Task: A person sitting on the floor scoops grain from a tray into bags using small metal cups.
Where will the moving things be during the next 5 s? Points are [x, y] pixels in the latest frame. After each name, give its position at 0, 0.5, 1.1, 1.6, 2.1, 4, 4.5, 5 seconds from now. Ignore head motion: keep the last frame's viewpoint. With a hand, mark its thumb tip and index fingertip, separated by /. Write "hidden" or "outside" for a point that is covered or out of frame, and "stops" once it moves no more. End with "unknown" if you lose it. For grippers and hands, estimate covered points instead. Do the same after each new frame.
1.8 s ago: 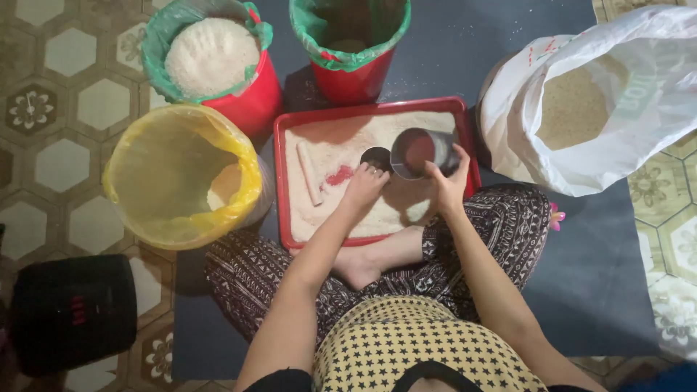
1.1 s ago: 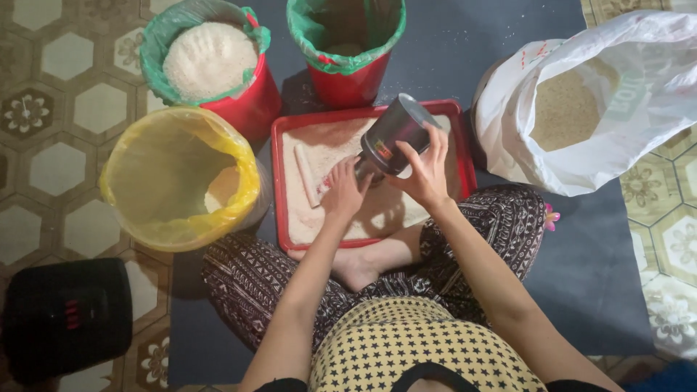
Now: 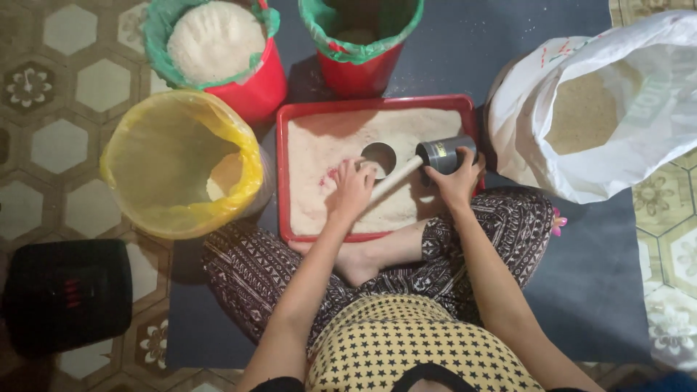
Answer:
small shiny steel cup: [378, 160] [376, 161] [174, 145] [124, 150] [336, 135] [372, 154] [372, 154] [364, 158]
large dark grey metal cup: [446, 156] [448, 159] [443, 156] [442, 155] [444, 128] [411, 114] [461, 144] [454, 150]
white leveling stick: [392, 181] [390, 186] [390, 186] [390, 186] [390, 186] [391, 196] [384, 143] [394, 189]
left hand: [376, 173]/[374, 171] [386, 183]/[373, 173] [219, 157]/[133, 126] [169, 158]/[173, 129] [353, 140]/[326, 130] [386, 193]/[384, 182] [378, 159]/[375, 147] [375, 179]/[359, 173]
right hand: [425, 169]/[459, 147] [426, 170]/[459, 148] [423, 171]/[453, 147] [424, 171]/[453, 146] [419, 147]/[451, 123] [397, 150]/[409, 121] [434, 167]/[467, 144] [430, 168]/[467, 145]

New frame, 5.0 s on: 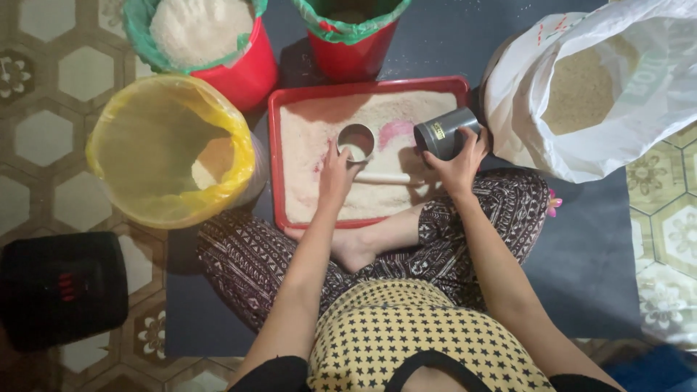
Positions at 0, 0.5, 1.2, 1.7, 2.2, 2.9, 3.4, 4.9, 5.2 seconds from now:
small shiny steel cup: [355, 144] [236, 144] [127, 122] [368, 135] [367, 140] [367, 140] [367, 140] [378, 134] [377, 133]
large dark grey metal cup: [446, 134] [449, 135] [447, 137] [449, 136] [443, 135] [449, 138] [449, 138] [692, 79] [599, 81]
white leveling stick: [386, 177] [386, 177] [386, 177] [386, 177] [386, 177] [386, 177] [393, 176] [309, 139] [309, 139]
left hand: [366, 165]/[350, 160] [282, 156]/[197, 134] [170, 134]/[174, 89] [382, 153]/[355, 118] [261, 153]/[244, 139] [359, 157]/[359, 139] [378, 183]/[382, 167] [390, 138]/[378, 126] [389, 137]/[376, 125]
right hand: [423, 153]/[460, 128] [425, 151]/[463, 128] [430, 152]/[463, 128] [427, 153]/[463, 130] [422, 147]/[459, 124] [427, 148]/[463, 128] [426, 149]/[463, 128] outside [573, 73]/[586, 54]

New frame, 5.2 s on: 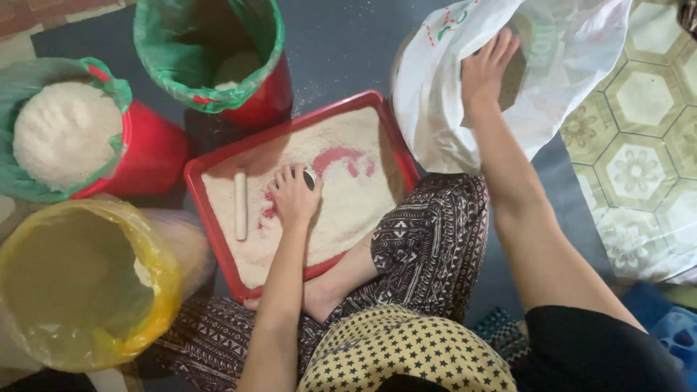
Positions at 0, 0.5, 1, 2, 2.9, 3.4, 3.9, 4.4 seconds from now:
small shiny steel cup: [304, 181] [304, 180] [301, 178] [277, 189] [266, 208] stops
large dark grey metal cup: [495, 60] [470, 76] [476, 100] [404, 99] [341, 131] [416, 102] [503, 54] [469, 98]
left hand: [319, 177]/[302, 169] [319, 175]/[302, 168] [317, 177]/[303, 168] [294, 181]/[273, 171] [362, 226]/[367, 213] [363, 202]/[365, 177] [358, 175]/[351, 152] [359, 171]/[352, 149]
right hand: [470, 59]/[474, 38] [456, 111]/[459, 74] [460, 85]/[476, 72] [455, 71]/[415, 73] [345, 157]/[324, 140] [401, 144]/[421, 116] [477, 88]/[484, 43] [445, 118]/[463, 86]

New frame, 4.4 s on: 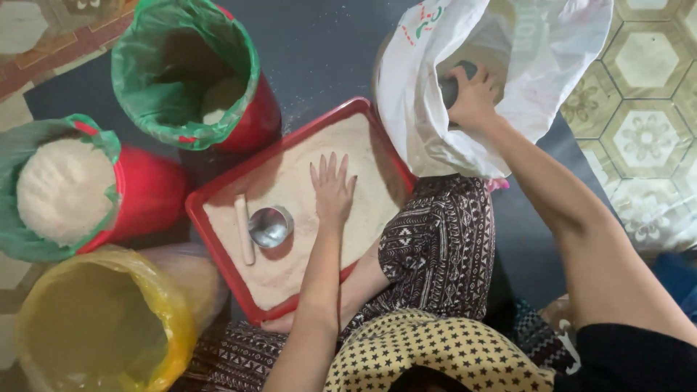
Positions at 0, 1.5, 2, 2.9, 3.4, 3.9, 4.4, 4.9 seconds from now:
small shiny steel cup: [269, 228] [269, 228] [269, 228] [254, 231] [267, 230] [286, 194] [294, 202] [289, 221]
large dark grey metal cup: [457, 87] [363, 125] [322, 158] [348, 165] [357, 160] [357, 177] [322, 171] [312, 170]
left hand: [356, 177]/[345, 155] [326, 244]/[327, 239] [286, 248]/[282, 243] [275, 234]/[276, 235] [257, 232]/[261, 231] [295, 193]/[292, 192] [317, 213]/[310, 201] [251, 237]/[238, 233]
right hand: [436, 110]/[450, 76] [406, 94]/[373, 100] [324, 186]/[317, 154] [352, 195]/[340, 171] [343, 189]/[355, 157] [364, 184]/[386, 162] [322, 207]/[328, 174] [317, 206]/[313, 190]

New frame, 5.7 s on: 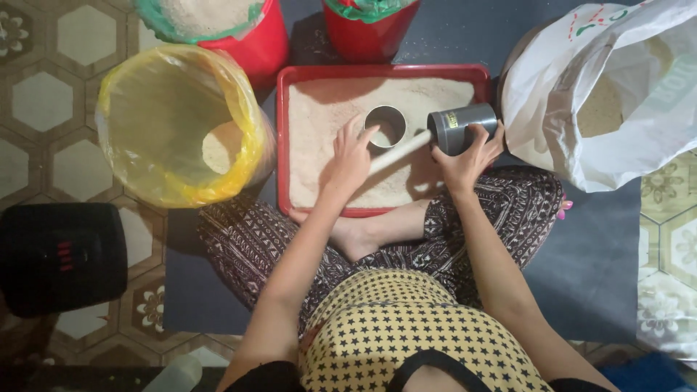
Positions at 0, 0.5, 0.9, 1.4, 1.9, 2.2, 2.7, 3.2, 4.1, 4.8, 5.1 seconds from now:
small shiny steel cup: [384, 127] [333, 124] [128, 118] [153, 98] [351, 116] [341, 123] [385, 89] [393, 112] [395, 114] [387, 118] [265, 132]
large dark grey metal cup: [462, 128] [460, 134] [458, 132] [459, 130] [457, 85] [439, 92] [449, 115] [439, 78] [490, 75] [447, 122] [454, 123]
white leveling stick: [399, 152] [399, 152] [399, 152] [399, 152] [399, 152] [399, 152] [399, 152] [399, 152] [405, 100] [395, 175] [395, 175]
left hand: [370, 149]/[381, 131] [365, 146]/[319, 132] [187, 127]/[141, 81] [203, 117]/[180, 64] [363, 118]/[340, 110] [346, 119]/[341, 121] [394, 92]/[391, 92] [407, 150]/[409, 128] [387, 112]/[388, 93] [397, 145]/[377, 136] [298, 153]/[243, 137]
right hand: [429, 141]/[470, 126] [435, 145]/[472, 127] [438, 141]/[474, 121] [436, 142]/[472, 120] [429, 103]/[466, 75] [416, 113]/[445, 84] [457, 118]/[483, 110] [418, 113]/[441, 79] [453, 104]/[492, 74] [426, 149]/[450, 119] [429, 145]/[456, 117]

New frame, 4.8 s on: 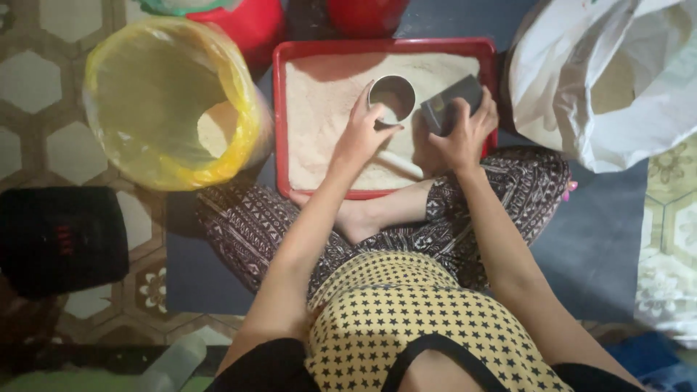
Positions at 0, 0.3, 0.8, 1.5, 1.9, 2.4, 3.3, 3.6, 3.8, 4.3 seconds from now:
small shiny steel cup: [390, 101] [264, 115] [123, 87] [358, 103] [362, 109] [401, 79] [398, 106] [398, 106] [398, 106] [381, 112]
large dark grey metal cup: [452, 106] [460, 106] [462, 106] [472, 103] [449, 111] [473, 84] [463, 63] [500, 65] [493, 79] [463, 97]
white leveling stick: [397, 163] [397, 163] [397, 163] [397, 163] [397, 163] [397, 163] [400, 140] [406, 95] [412, 128] [391, 178]
left hand: [401, 130]/[380, 120] [299, 138]/[240, 120] [159, 98]/[157, 65] [367, 97]/[345, 88] [376, 111]/[362, 112] [407, 104]/[406, 96] [377, 142]/[378, 130] [382, 113]/[382, 93] [389, 135]/[390, 121] [392, 137]/[373, 126]
right hand: [430, 133]/[455, 102] [433, 130]/[461, 100] [437, 130]/[463, 98] [447, 117]/[485, 94] [426, 119]/[464, 102] [474, 98]/[508, 86] [432, 98]/[461, 71] [456, 101]/[498, 75] [449, 104]/[495, 85] [435, 128]/[467, 101]

